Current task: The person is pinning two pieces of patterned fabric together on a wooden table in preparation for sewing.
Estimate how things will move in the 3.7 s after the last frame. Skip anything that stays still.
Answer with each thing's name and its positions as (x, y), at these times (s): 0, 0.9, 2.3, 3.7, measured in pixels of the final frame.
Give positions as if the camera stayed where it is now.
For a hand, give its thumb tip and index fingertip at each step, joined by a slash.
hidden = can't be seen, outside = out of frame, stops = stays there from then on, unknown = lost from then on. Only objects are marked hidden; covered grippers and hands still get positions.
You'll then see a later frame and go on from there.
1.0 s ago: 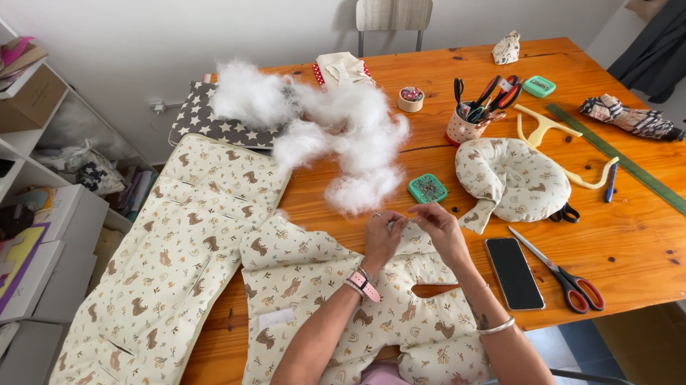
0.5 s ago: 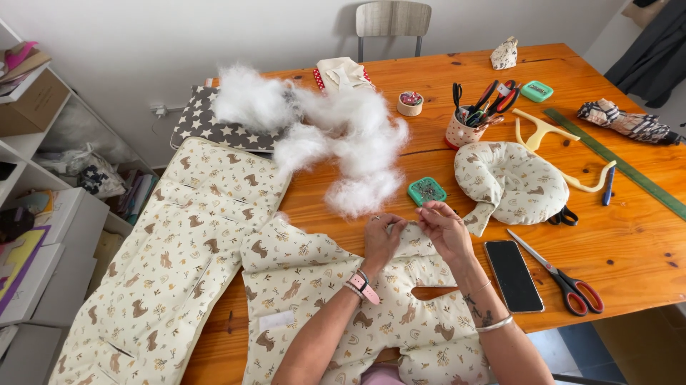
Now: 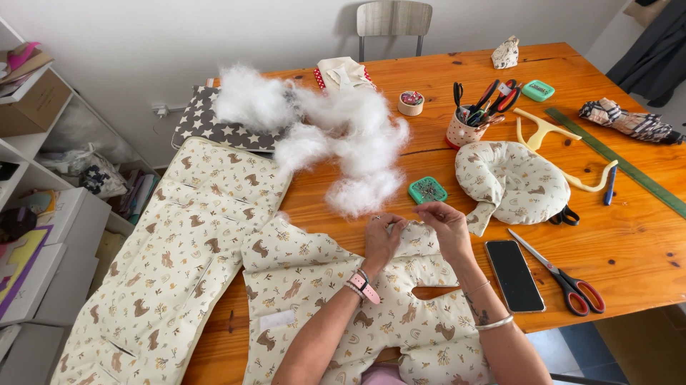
cream animal-print padded insert with notches: (370, 302) (371, 304) (374, 304) (359, 311)
small sewing pin: (416, 211) (409, 223) (410, 228) hidden
left hand: (407, 222)/(408, 224) (405, 222)/(406, 227) (406, 231)/(405, 231) (314, 243)/(292, 220)
right hand: (417, 213)/(416, 205) (412, 224)/(411, 229) (412, 235)/(416, 230) (412, 243)/(409, 204)

